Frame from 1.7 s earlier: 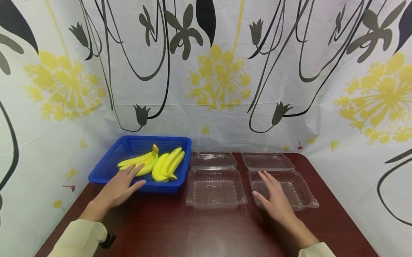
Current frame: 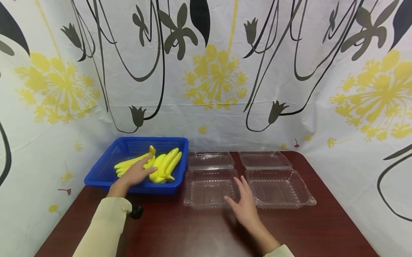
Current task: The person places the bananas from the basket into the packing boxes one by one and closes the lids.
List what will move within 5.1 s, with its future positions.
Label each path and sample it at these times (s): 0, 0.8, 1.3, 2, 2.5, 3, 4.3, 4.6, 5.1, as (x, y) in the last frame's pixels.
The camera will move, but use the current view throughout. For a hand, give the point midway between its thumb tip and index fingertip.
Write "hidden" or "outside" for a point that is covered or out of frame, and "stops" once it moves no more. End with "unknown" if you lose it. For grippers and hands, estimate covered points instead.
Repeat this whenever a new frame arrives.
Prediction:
yellow banana bunch: (165, 166) (167, 166) (168, 165) (166, 163) (165, 153) (168, 148) (200, 160) (206, 166) (210, 172)
left hand: (158, 162) (162, 163) (163, 163) (162, 159) (159, 150) (161, 148) (193, 161) (199, 166) (206, 171)

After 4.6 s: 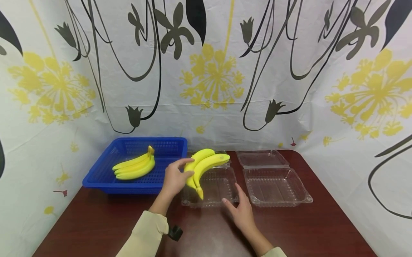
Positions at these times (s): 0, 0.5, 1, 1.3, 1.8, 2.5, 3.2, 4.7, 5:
yellow banana bunch: (203, 166) (208, 171) (209, 172) (211, 172) (211, 177) (212, 178) (212, 177) (215, 181) (214, 181)
left hand: (197, 166) (203, 171) stops

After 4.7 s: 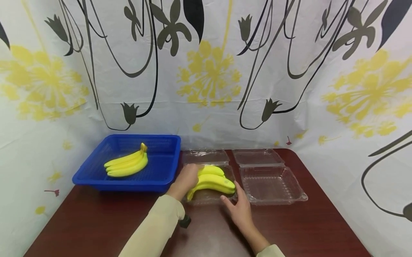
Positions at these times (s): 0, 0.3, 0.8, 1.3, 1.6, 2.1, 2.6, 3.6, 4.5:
left hand: (204, 170) (201, 169) (200, 169) (198, 171) (194, 173) (189, 182) (188, 185) (189, 186) (189, 189)
right hand: (233, 188) (232, 188) (232, 188) (234, 186) (235, 183) (236, 179) (238, 170) (237, 157) (239, 159)

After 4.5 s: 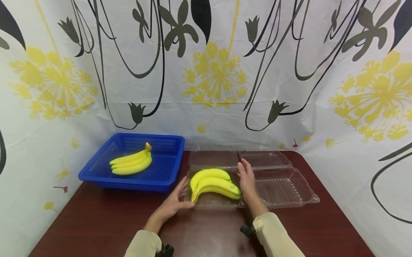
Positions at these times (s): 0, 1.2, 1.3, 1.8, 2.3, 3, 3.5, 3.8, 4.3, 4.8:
left hand: (193, 189) (194, 191) (194, 191) (193, 191) (193, 190) (192, 189) (192, 187) (190, 184) stops
right hand: (244, 160) (244, 162) (244, 162) (245, 161) (248, 162) (253, 172) (249, 175) (246, 175) (242, 171) (240, 176)

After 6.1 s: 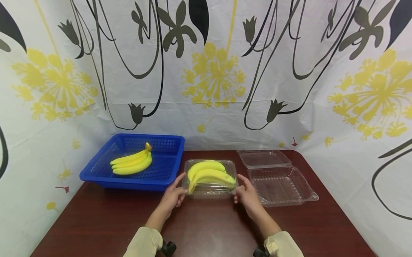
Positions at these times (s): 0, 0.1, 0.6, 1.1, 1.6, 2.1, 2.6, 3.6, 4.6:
yellow banana bunch: (209, 174) (209, 174) (209, 174) (209, 170) (208, 167) (208, 162) stops
clear plastic clamshell box: (210, 177) (210, 177) (210, 177) (210, 173) (208, 170) (208, 165) stops
left hand: (190, 182) (190, 182) (189, 181) (190, 179) (188, 176) (191, 175) (198, 176) (170, 165) (147, 159)
right hand: (240, 184) (240, 183) (239, 182) (239, 179) (237, 174) (236, 172) (234, 171) (250, 177) (290, 187)

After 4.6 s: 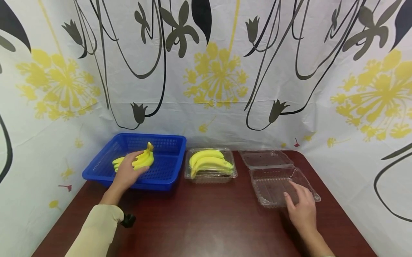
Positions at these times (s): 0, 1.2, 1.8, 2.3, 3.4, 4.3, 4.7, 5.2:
yellow banana bunch: (138, 161) (138, 161) (139, 161) (141, 160) (141, 159) (143, 159) (150, 153) (166, 152)
left hand: (149, 159) (131, 166) (130, 168) (130, 167) (131, 161) (126, 160) (132, 157) (148, 157)
right hand: (292, 188) (311, 190) (311, 191) (311, 191) (310, 191) (306, 189) stops

